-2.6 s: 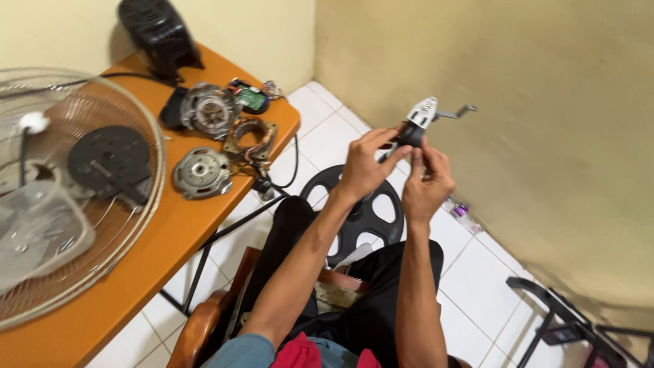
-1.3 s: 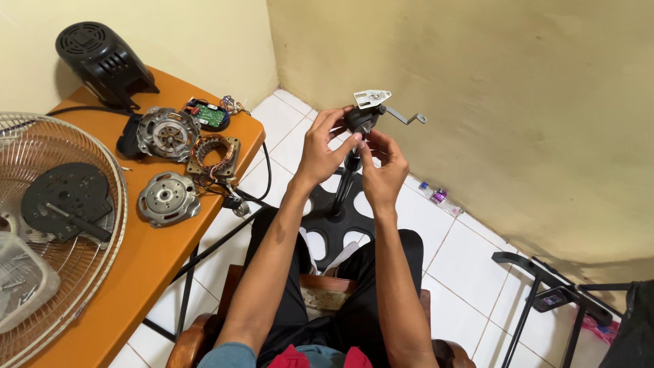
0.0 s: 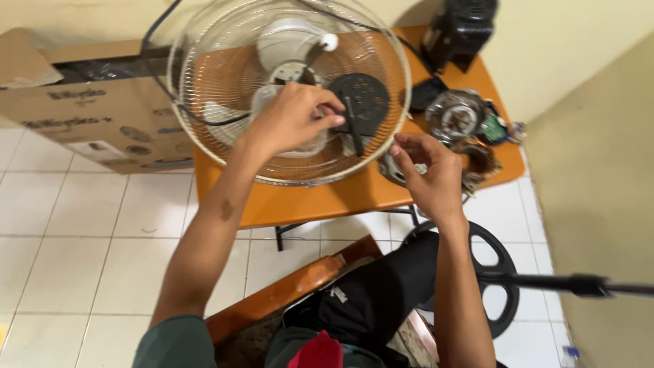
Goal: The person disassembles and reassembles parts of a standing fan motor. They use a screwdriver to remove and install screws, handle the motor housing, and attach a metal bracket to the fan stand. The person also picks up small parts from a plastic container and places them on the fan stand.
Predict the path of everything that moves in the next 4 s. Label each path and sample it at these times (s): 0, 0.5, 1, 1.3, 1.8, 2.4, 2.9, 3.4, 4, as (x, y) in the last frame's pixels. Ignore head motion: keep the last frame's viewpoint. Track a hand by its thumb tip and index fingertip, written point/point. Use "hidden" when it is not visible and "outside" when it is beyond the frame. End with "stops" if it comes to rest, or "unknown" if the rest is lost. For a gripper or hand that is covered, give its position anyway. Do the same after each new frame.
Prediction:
black-handled screwdriver: (354, 128) (354, 128) (354, 128) (354, 128) (354, 128) (354, 128) (354, 128) (351, 119) (432, 105)
clear plastic container of screws: (286, 121) (293, 129) (298, 140) (299, 138) (302, 139) (291, 137) stops
small metal nut: hidden hidden hidden hidden hidden hidden (361, 111) (331, 126) hidden
left hand: (340, 122)/(340, 109) (264, 132)/(264, 102) (268, 149)/(271, 134) (268, 143)/(277, 138) (280, 135)/(277, 141) (312, 115)/(317, 102) (354, 113)/(358, 110) (327, 120)/(332, 112) (411, 131)/(417, 111)
right hand: (394, 148)/(397, 136) (315, 128)/(326, 107) (327, 136)/(328, 123) (319, 131)/(320, 116) (311, 142)/(311, 133) (346, 98)/(346, 86) (360, 119)/(364, 104) (345, 131)/(355, 118) (426, 134)/(436, 110)

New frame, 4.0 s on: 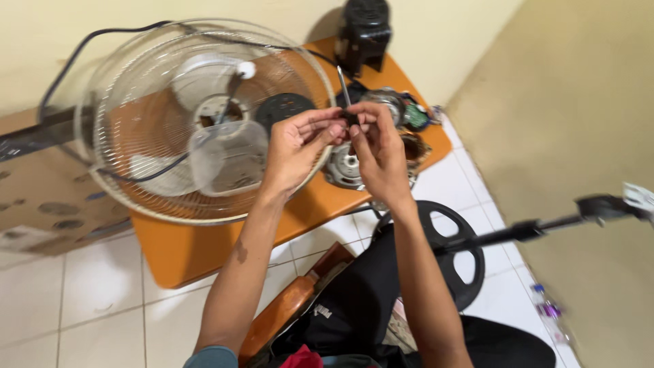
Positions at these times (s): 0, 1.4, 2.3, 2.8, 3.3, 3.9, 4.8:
black-handled screwdriver: (347, 104) (531, 189) (559, 234) (567, 238) (561, 235) stops
small metal nut: hidden (595, 243) (592, 235) (599, 237) (605, 235) stops
left hand: (337, 131)/(339, 112) (563, 208)/(559, 184) (593, 240)/(587, 217) (600, 245)/(591, 228) (598, 244)/(589, 224) stops
right hand: (351, 131)/(353, 107) (592, 244)/(593, 245) (598, 247)/(603, 237) (607, 243)/(612, 234) (603, 242)/(612, 232) (644, 245)/(603, 237) (608, 240)/(601, 232)

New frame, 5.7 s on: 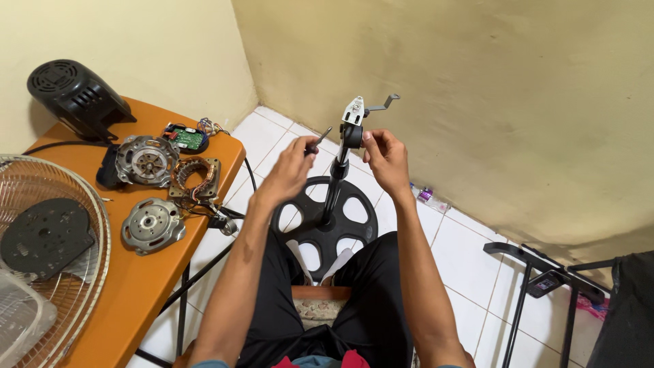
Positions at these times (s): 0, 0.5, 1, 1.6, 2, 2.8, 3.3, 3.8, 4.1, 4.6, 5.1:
left hand: (313, 156)/(315, 142) (306, 146)/(318, 134) (307, 147)/(317, 134) (310, 148)/(319, 135) (314, 149)/(324, 135) (297, 147)/(300, 136) (301, 145)/(303, 134) (305, 152)/(306, 135) (304, 146)/(300, 140) (302, 148)/(304, 134) (305, 145)/(301, 147)
right hand: (366, 134)/(363, 141) (365, 137)/(362, 143) (364, 134)/(359, 135) (362, 140)/(364, 126) (365, 137)/(362, 126) (359, 146)/(355, 139) (361, 140)/(361, 144) (359, 143)/(360, 142) stops

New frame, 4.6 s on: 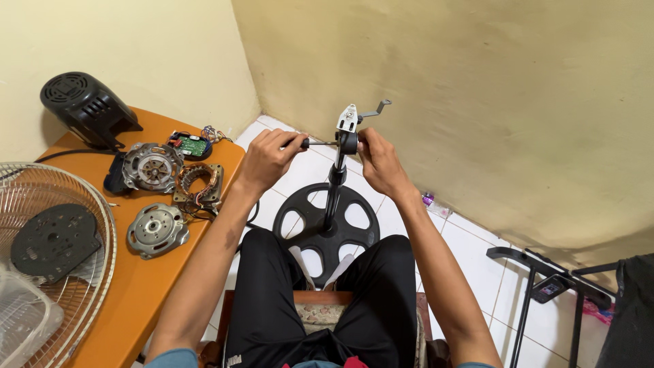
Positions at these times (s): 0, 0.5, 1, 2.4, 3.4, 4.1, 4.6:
black-handled screwdriver: (309, 143) (306, 143) (309, 143) (308, 142) (310, 145) (311, 142) (296, 141)
left hand: (301, 150)/(303, 136) (305, 147)/(301, 149) (307, 151)/(305, 138) (310, 148)/(311, 140) (312, 153)/(306, 143) (313, 150)/(308, 141) (308, 148)/(302, 145)
right hand: (359, 143)/(359, 139) (356, 145)/(357, 138) (362, 144)/(361, 140) (361, 145)/(359, 139) (360, 142)/(360, 139) (364, 143)/(362, 140) (339, 146)/(361, 126)

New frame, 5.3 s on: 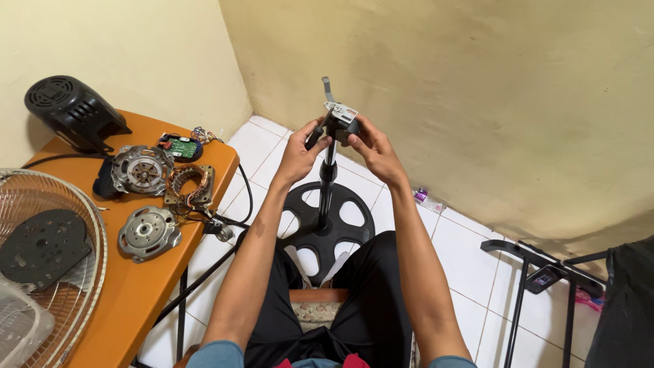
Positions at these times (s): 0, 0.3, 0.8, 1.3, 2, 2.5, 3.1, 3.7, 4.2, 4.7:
black-handled screwdriver: (318, 131) (322, 136) (295, 140) (312, 173) (218, 201) (57, 263) (32, 289) (35, 301) stops
clear plastic container of screws: (18, 322) (18, 322) (18, 322) (18, 322) (18, 322) outside outside outside stops
left hand: (332, 139)/(328, 116) (338, 139)/(328, 121) (303, 152)/(307, 141) (307, 182)/(303, 166) (214, 215)/(210, 199) (19, 317)/outside outside outside (70, 285)/(88, 237) (133, 203)/(120, 160)
right hand: (350, 137)/(348, 118) (359, 125)/(352, 114) (348, 151)/(355, 142) (307, 171)/(304, 158) (224, 197)/(221, 190) (45, 259)/(55, 252) (17, 294)/(31, 282) (17, 286)/(24, 281) (58, 246)/(45, 214) (150, 252)/(145, 193)

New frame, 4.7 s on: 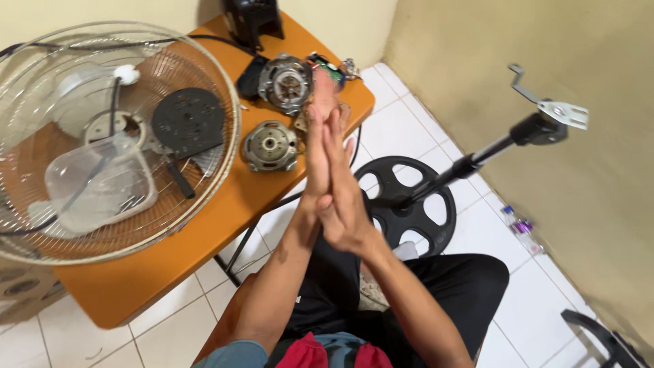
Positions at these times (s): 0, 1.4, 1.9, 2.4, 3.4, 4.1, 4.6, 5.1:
black fan stand with pivot head: (465, 167) (465, 167) (465, 167) (465, 167) (465, 167) (450, 174) (449, 178) (447, 179)
metal bracket with bent link arm: (564, 113) (564, 113) (564, 113) (564, 113) (564, 113) (538, 124) (530, 123) (525, 122)
left hand: (326, 141)/(319, 87) (296, 169)/(258, 132) (301, 169)/(265, 135) (291, 161)/(277, 141) (303, 162)/(300, 143) (455, 142)/(476, 120) (517, 130)/(532, 112) (491, 122)/(515, 104)
right hand: (328, 198)/(332, 132) (336, 139)/(349, 121) (342, 140)/(353, 124) (358, 143)/(358, 153) (341, 165)/(341, 161) (540, 150)/(562, 143) (547, 132)/(564, 112) (533, 137)/(553, 114)

